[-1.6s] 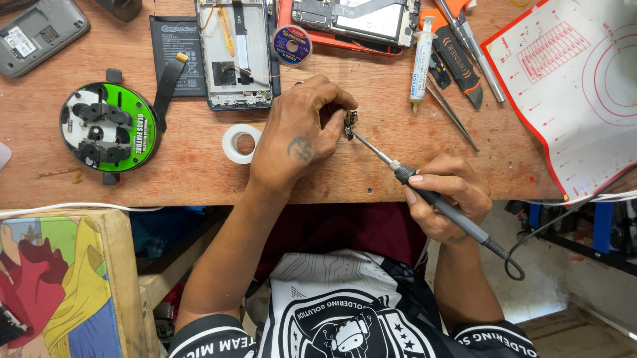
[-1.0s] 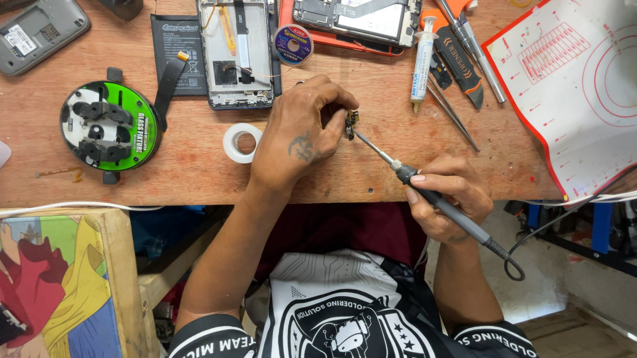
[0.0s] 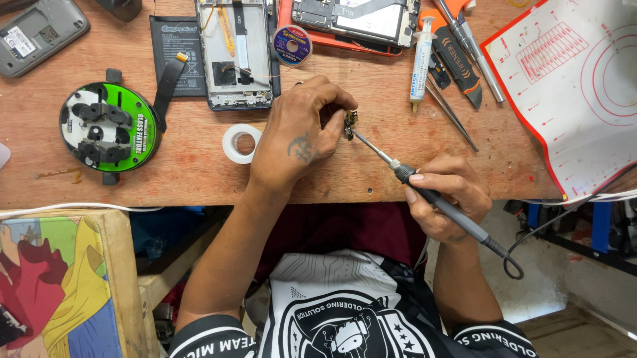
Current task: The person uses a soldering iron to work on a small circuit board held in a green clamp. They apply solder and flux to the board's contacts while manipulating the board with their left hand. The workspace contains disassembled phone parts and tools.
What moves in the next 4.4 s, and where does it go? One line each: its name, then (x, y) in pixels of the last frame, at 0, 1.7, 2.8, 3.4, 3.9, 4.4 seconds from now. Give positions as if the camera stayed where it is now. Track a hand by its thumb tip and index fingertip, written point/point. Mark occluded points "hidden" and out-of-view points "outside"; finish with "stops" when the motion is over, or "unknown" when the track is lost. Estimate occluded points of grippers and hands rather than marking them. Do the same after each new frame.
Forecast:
small circuit board: (350, 123) (361, 110) (361, 104) (362, 103) (350, 105) (351, 104)
left hand: (343, 111)/(350, 103) (345, 103)/(350, 93) (352, 104)/(354, 91) (349, 103)/(353, 90) (335, 104)/(336, 95) (337, 101)/(342, 91)

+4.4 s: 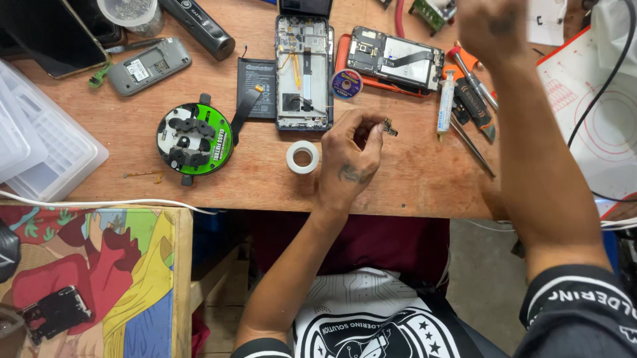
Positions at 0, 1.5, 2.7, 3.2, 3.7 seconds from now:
small circuit board: (389, 127) (395, 146) (396, 143) (397, 141) (395, 134)
small white squeeze bottle: hidden (455, 136) (478, 48) hidden hidden
left hand: (379, 125)/(383, 118) (386, 138)/(393, 134) (392, 136)/(396, 130) (387, 132)/(389, 130) (385, 128)/(385, 126)

